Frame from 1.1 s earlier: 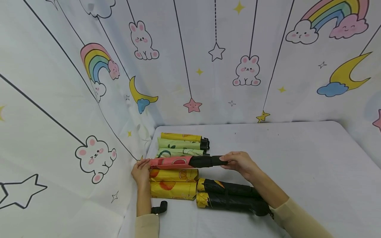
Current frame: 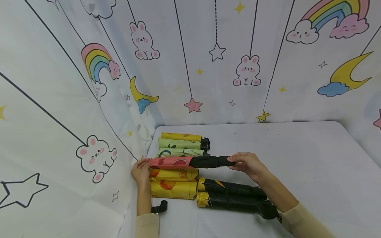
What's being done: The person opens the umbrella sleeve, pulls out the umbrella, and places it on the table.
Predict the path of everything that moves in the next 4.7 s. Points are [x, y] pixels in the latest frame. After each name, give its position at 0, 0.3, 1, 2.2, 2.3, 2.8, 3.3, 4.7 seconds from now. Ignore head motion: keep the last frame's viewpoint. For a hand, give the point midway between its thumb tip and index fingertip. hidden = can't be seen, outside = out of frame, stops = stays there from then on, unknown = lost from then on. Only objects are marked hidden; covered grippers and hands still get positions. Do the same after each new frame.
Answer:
black folded umbrella with pink tip: [209, 161] [210, 161] [214, 162] [222, 165] [224, 165] [230, 167] [234, 169] [233, 175]
right hand: [230, 159] [233, 160] [239, 161] [252, 164] [253, 164] [261, 167] [267, 171] [261, 176]

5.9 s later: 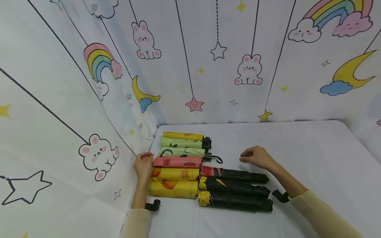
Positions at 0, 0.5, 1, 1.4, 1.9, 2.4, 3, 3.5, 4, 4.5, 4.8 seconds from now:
left hand: [151, 154] [154, 151] [156, 151] [158, 150] [159, 151] [157, 152] [156, 153] [155, 153] [155, 152] stops
right hand: [241, 159] [227, 154] [217, 155] [212, 154] [209, 156] [208, 154] [205, 149] stops

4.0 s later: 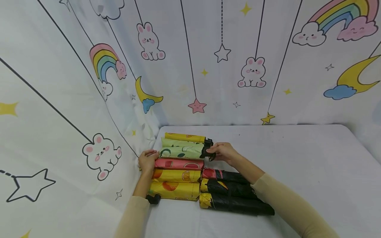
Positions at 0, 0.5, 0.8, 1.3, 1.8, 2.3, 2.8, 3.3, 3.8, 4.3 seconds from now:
black and pink folded umbrella with strap: [207, 153] [208, 153] [208, 152] [208, 153] [209, 152] [212, 153] [213, 154] [214, 154] [215, 155] [216, 155]
right hand: [209, 151] [210, 151] [211, 151] [212, 151] [216, 151] [221, 152] [223, 153] [226, 153] [230, 155] [233, 156]

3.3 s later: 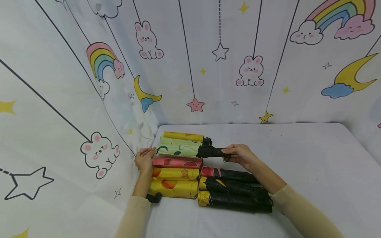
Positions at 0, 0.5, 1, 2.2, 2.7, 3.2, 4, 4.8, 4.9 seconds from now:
black and pink folded umbrella with strap: [212, 152] [213, 153] [214, 154] [220, 155] [224, 155] [229, 157] [233, 160] [236, 163] [236, 164]
right hand: [224, 151] [228, 153] [231, 154] [241, 156] [247, 157] [254, 158] [259, 161] [265, 166] [264, 166]

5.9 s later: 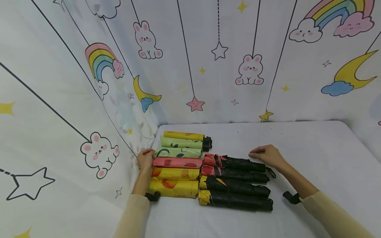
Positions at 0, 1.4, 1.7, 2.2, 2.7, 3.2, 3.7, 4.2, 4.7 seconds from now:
black folded umbrella with yellow tip: [207, 145] [207, 145] [207, 145] [207, 145] [206, 147] [205, 145] [203, 140] stops
left hand: [154, 150] [160, 138] [160, 137] [162, 137] [160, 137] [160, 139] stops
right hand: [252, 155] [221, 144] [216, 145] [213, 145] [210, 143] [209, 141] [206, 138] stops

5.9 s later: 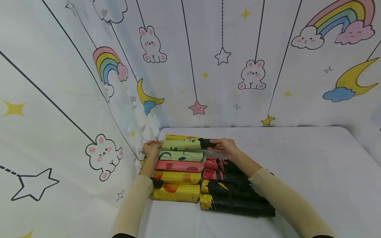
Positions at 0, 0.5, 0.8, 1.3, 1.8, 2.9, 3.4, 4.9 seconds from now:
black folded umbrella with yellow tip: [207, 143] [208, 144] [209, 143] [210, 143] [212, 143] [215, 142] [218, 143] [232, 150]
right hand: [212, 141] [216, 141] [218, 140] [221, 141] [226, 140] [235, 141] [239, 141] [259, 150]

